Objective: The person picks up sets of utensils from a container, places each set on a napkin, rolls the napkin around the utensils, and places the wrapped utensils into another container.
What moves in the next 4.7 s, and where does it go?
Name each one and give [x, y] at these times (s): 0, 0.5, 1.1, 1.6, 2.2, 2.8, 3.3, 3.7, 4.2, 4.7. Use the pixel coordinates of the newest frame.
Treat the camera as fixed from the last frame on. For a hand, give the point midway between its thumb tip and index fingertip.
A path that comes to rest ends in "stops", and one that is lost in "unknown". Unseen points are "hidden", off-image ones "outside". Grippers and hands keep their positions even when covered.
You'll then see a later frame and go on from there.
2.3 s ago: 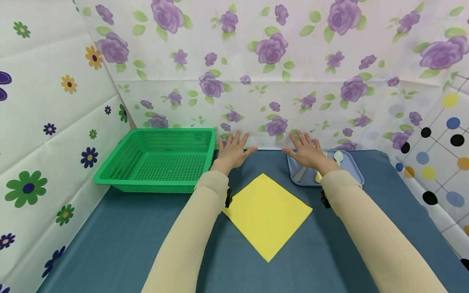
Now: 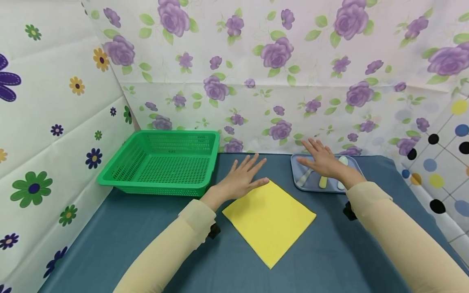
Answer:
right hand: [296, 150] [296, 153] [298, 152] [300, 149] [304, 150] [307, 153] [307, 156] [305, 159] [304, 162] unknown

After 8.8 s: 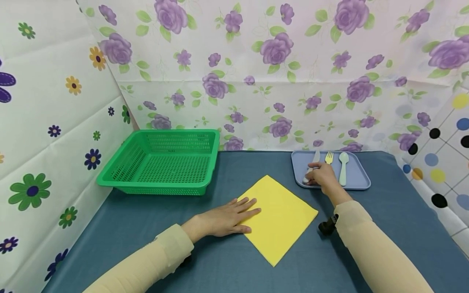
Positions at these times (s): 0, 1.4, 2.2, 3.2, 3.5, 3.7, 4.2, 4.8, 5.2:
pale gray plastic knife: [313, 165] [313, 161] [310, 161] [303, 159] [300, 160] [297, 161] [290, 164] [284, 165] [279, 166]
right hand: [303, 169] [305, 163] [302, 162] [295, 161] [293, 162] [290, 163] [285, 165] [278, 167] [273, 169]

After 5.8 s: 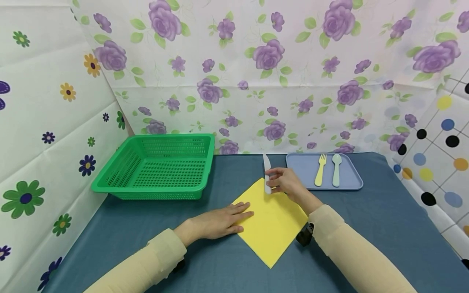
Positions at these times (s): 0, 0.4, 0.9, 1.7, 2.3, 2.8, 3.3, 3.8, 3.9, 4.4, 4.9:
pale gray plastic knife: [267, 174] [263, 179] [262, 183] [259, 186] stops
right hand: [263, 176] [258, 181] [256, 185] [253, 189] stops

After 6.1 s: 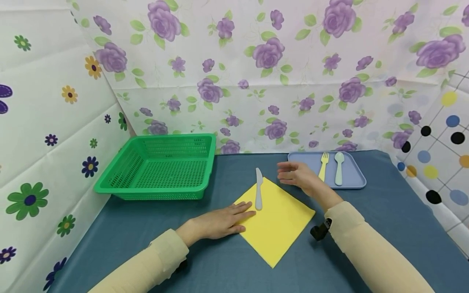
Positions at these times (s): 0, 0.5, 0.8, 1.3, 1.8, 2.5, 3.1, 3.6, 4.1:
right hand: [276, 169] [289, 161] [295, 159] [303, 156] [309, 155] [316, 156] [320, 162] [319, 165] [316, 169]

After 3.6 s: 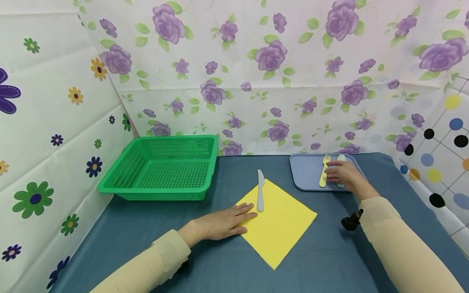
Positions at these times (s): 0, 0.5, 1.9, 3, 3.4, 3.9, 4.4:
right hand: [321, 167] [318, 171] [317, 172] [316, 172] [316, 171] [314, 169] [310, 166]

